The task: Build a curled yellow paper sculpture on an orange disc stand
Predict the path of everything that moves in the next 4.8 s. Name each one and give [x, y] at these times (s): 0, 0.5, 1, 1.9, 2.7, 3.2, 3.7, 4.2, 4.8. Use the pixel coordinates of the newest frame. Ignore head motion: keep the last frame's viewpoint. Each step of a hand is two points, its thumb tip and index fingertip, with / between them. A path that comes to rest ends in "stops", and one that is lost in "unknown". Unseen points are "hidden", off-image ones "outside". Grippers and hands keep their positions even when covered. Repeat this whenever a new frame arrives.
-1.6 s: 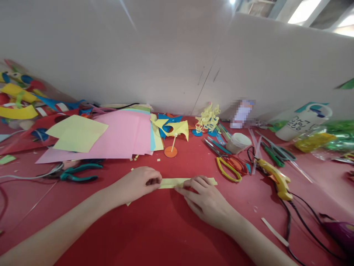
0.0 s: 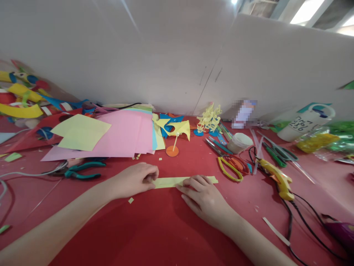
left hand: [154, 184]/[154, 184] [156, 186]/[162, 191] [156, 187]/[161, 189] [147, 186]/[147, 183] [134, 188]/[134, 190] [127, 188]/[129, 187] [150, 189]/[145, 189] [149, 185]/[148, 184] [134, 186]/[139, 188]
right hand: [185, 195]/[176, 188] [181, 199]/[172, 188] [174, 197]/[167, 189] [165, 199]/[157, 189] [165, 199]/[157, 188] [166, 199]/[158, 189] [165, 200]/[156, 189] [169, 198]/[160, 189] [205, 193]/[195, 188]

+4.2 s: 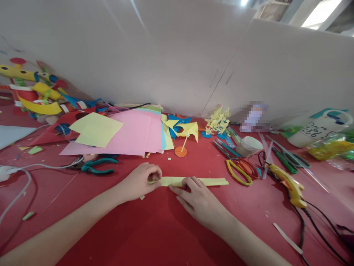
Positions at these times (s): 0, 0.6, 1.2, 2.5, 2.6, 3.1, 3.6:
long yellow paper strip: [181, 182] [181, 181] [182, 181] [194, 196] [194, 197] [192, 181] [178, 165]
left hand: [160, 182]/[158, 181] [146, 182]/[151, 185] [147, 184]/[151, 181] [179, 162]/[179, 160] [178, 160]/[177, 158] [179, 161]/[185, 163] [176, 157]/[174, 160]
right hand: [179, 196]/[170, 187] [214, 193]/[204, 188] [217, 180]/[214, 175] [189, 181]/[192, 184] [190, 178]/[192, 184] [194, 177]/[195, 184] [192, 175]/[195, 184]

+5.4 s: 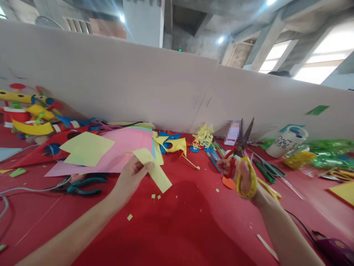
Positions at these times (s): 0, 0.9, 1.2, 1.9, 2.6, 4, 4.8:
scissors with yellow and red handles: [241, 157] [190, 207] [190, 208] [189, 208] [188, 207] [190, 203] [189, 207]
left hand: [153, 162]/[152, 159] [150, 159]/[149, 155] [151, 159]/[149, 155] [150, 159]/[149, 155] [150, 160]/[148, 157] [146, 155]/[146, 155] [154, 164]/[153, 161]
right hand: [239, 159]/[228, 168] [184, 206]/[195, 227] [183, 208]/[195, 229] [182, 211]/[194, 230] [181, 209]/[194, 228] [181, 210]/[199, 217] [186, 213]/[187, 231]

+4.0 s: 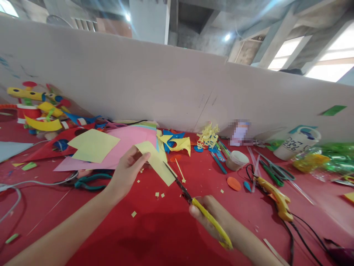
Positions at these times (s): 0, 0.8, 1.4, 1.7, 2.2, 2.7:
left hand: [151, 153]/[151, 152] [160, 162]/[158, 159] [159, 161]/[157, 160] [155, 156]/[153, 149] [162, 163]/[145, 136] [163, 164]/[149, 137]
right hand: [186, 209]/[204, 217] [191, 212]/[192, 230] [192, 211]/[202, 221] [192, 213]/[204, 223] [191, 214]/[192, 232] [191, 212]/[197, 224]

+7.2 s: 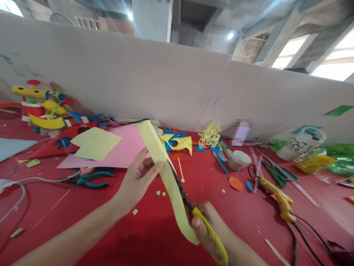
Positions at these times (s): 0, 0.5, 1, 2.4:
long yellow paper strip: [168, 179] [170, 189] [173, 192] [175, 200]
left hand: [163, 161]/[163, 147] [163, 162]/[166, 157] [165, 164]/[169, 160] [167, 166]/[170, 152]

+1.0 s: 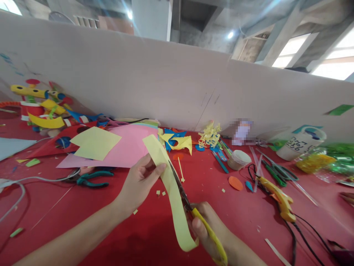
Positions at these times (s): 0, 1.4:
long yellow paper strip: [173, 192] [175, 200]
left hand: [165, 164]/[169, 160] [167, 165]/[170, 152]

